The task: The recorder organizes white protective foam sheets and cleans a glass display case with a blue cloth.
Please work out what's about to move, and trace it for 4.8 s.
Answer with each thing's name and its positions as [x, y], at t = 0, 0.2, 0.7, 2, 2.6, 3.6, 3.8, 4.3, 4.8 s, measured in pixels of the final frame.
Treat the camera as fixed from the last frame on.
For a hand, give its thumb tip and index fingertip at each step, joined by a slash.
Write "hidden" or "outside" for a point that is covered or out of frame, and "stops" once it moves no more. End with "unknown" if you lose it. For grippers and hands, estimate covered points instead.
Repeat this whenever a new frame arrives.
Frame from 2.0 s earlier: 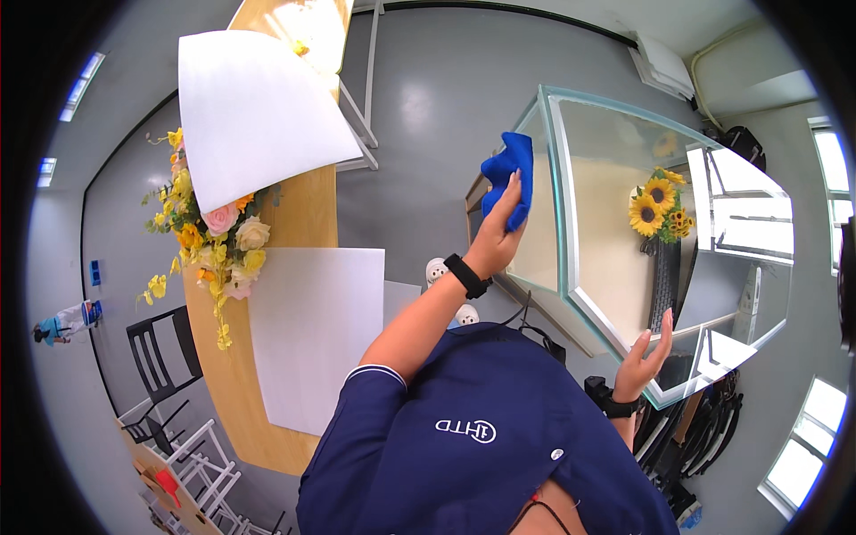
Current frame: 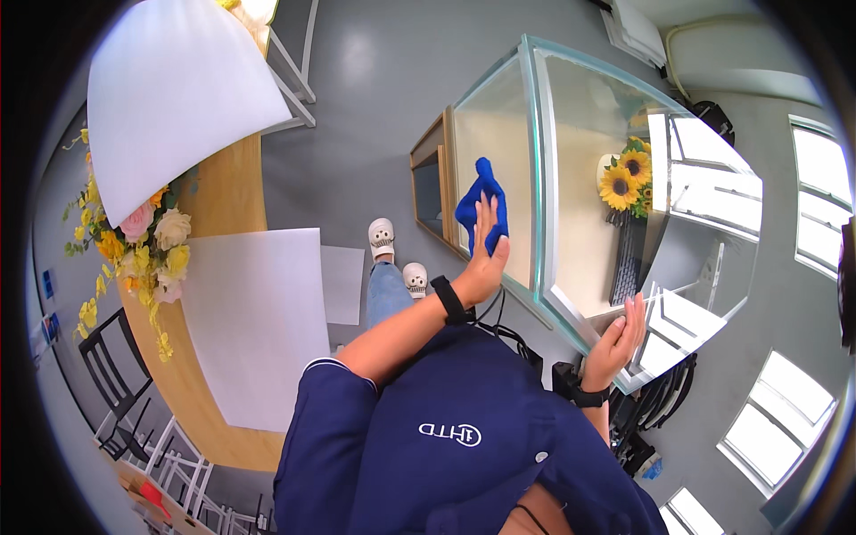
blue cleaning cloth: [481, 207] [503, 230] [528, 320] [623, 287] stops
large white foam sheet: [177, 104] [177, 104] [177, 104] [141, 242] [271, 345] [265, 361] [268, 387] [376, 507] [430, 432]
left hand: [507, 238]/[490, 200] [526, 297]/[518, 242] [527, 340]/[544, 323] [164, 320]/[156, 316] [278, 422]/[270, 420] [266, 397]/[270, 399] [261, 404]/[264, 399] [385, 477]/[379, 485] [413, 455]/[411, 452]
right hand: [623, 321]/[631, 301] [613, 322]/[619, 300] [572, 352]/[616, 314] [618, 371]/[632, 355] [505, 399]/[497, 391] [478, 449]/[472, 441] [474, 450]/[467, 442] [468, 442]/[467, 427] [471, 368]/[471, 348]

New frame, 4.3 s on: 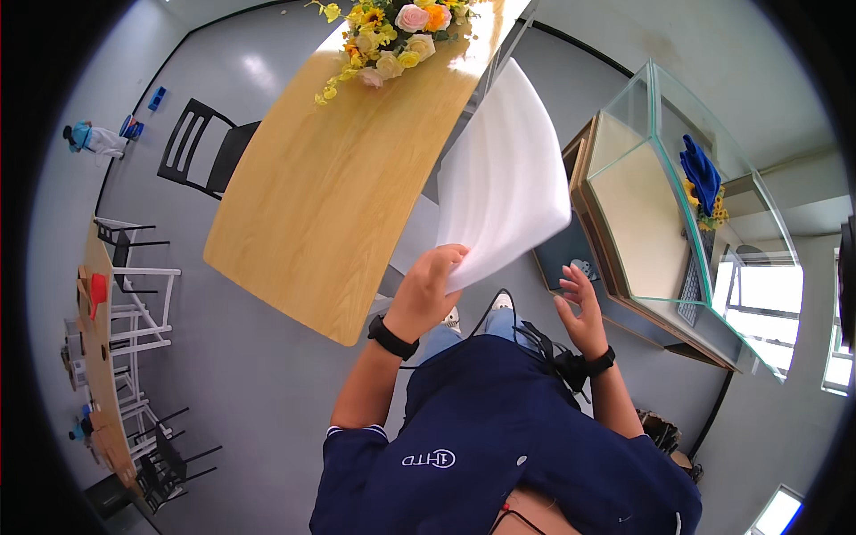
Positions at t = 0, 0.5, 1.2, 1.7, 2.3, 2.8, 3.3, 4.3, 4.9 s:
large white foam sheet: [502, 181] [536, 260] [462, 248] [426, 229] [416, 226] stops
left hand: [455, 281]/[459, 260] [485, 305]/[488, 293] [406, 259]/[398, 248] [377, 249]/[365, 244] [406, 290]/[398, 295] [407, 293]/[402, 296] [403, 292]/[399, 298] [413, 291]/[412, 295] [410, 294]/[409, 298]
right hand: [560, 301]/[572, 267] [559, 288]/[570, 260] [524, 284]/[526, 283] [454, 226]/[454, 225] stops

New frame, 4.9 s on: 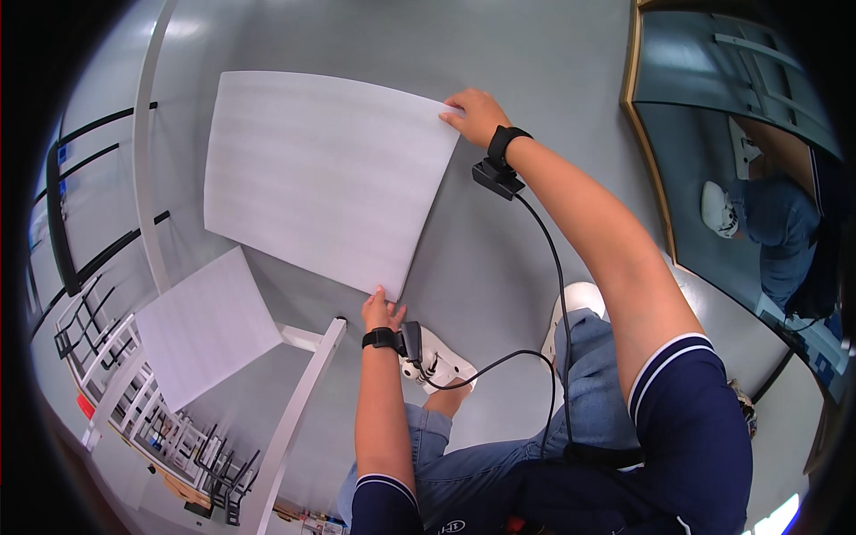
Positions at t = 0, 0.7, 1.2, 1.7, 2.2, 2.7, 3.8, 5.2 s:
large white foam sheet: [328, 174] [329, 173] [329, 173] [329, 175] [329, 175] [323, 174] [306, 195] [315, 182]
small white foam sheet: [207, 326] [207, 326] [207, 326] [207, 326] [207, 326] [207, 326] [206, 326] [213, 306]
left hand: [379, 286]/[381, 288] [380, 286]/[379, 291] [379, 284]/[383, 292] [377, 285]/[382, 291] [373, 287]/[376, 295] [376, 286]/[378, 295] [249, 339]/[260, 364] [260, 320]/[273, 324]
right hand: [445, 115]/[448, 106] [449, 114]/[459, 111] [452, 113]/[459, 107] [449, 109]/[452, 108] [447, 113]/[452, 112] [444, 117]/[456, 112] [462, 128]/[474, 101] [468, 158]/[456, 137]

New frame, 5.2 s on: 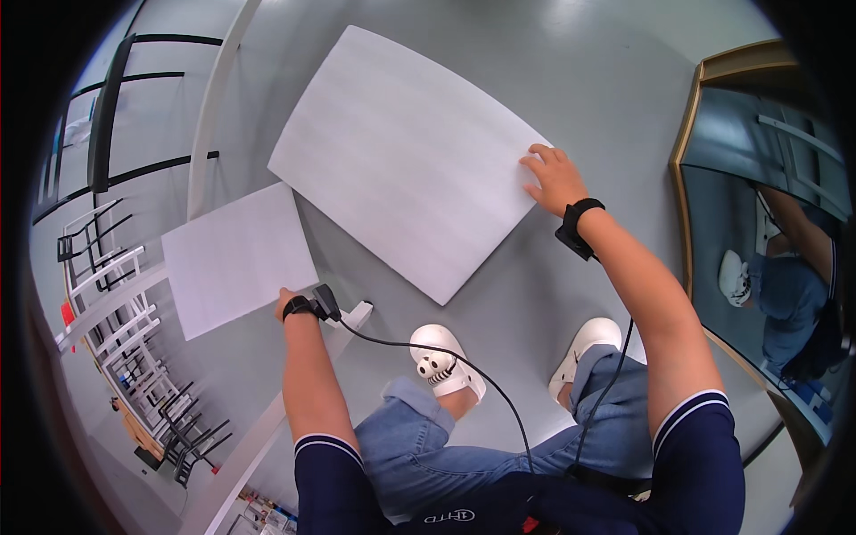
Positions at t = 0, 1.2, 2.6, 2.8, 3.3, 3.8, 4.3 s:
large white foam sheet: [405, 158] [405, 158] [405, 158] [405, 158] [440, 152] [436, 147] [431, 143]
small white foam sheet: [238, 258] [409, 183] [412, 197] stops
left hand: [283, 286]/[294, 294] [383, 262]/[374, 263] [413, 281]/[406, 280] [416, 283]/[414, 284] stops
right hand: [532, 183]/[527, 161] [502, 164]/[497, 156] [512, 185]/[499, 173] [514, 180]/[501, 165] [544, 151]/[551, 134] [553, 153]/[557, 143] [558, 154]/[558, 146]

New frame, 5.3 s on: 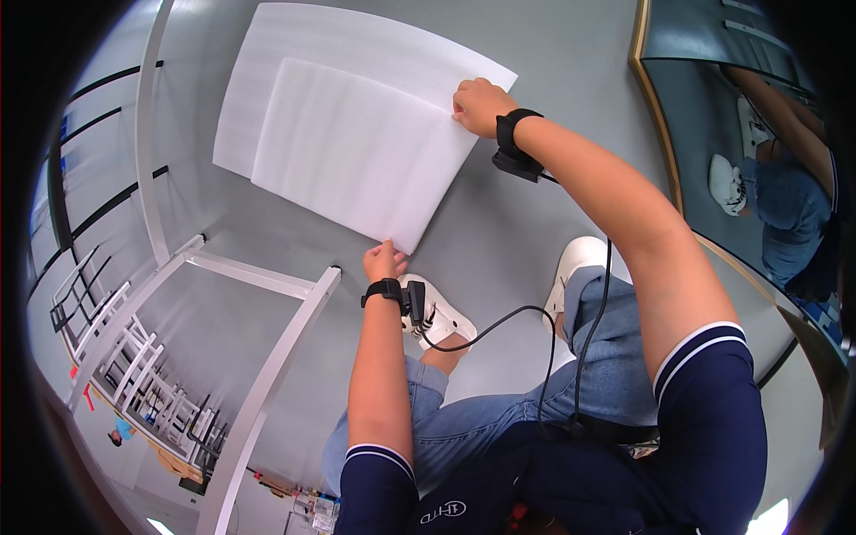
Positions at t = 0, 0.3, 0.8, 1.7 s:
left hand: [388, 238]/[387, 245] [389, 239]/[390, 245] [389, 237]/[384, 242] [368, 248]/[377, 240]
right hand: [457, 116]/[461, 112] [457, 114]/[460, 111] [455, 122]/[458, 110] [446, 121]/[439, 112]

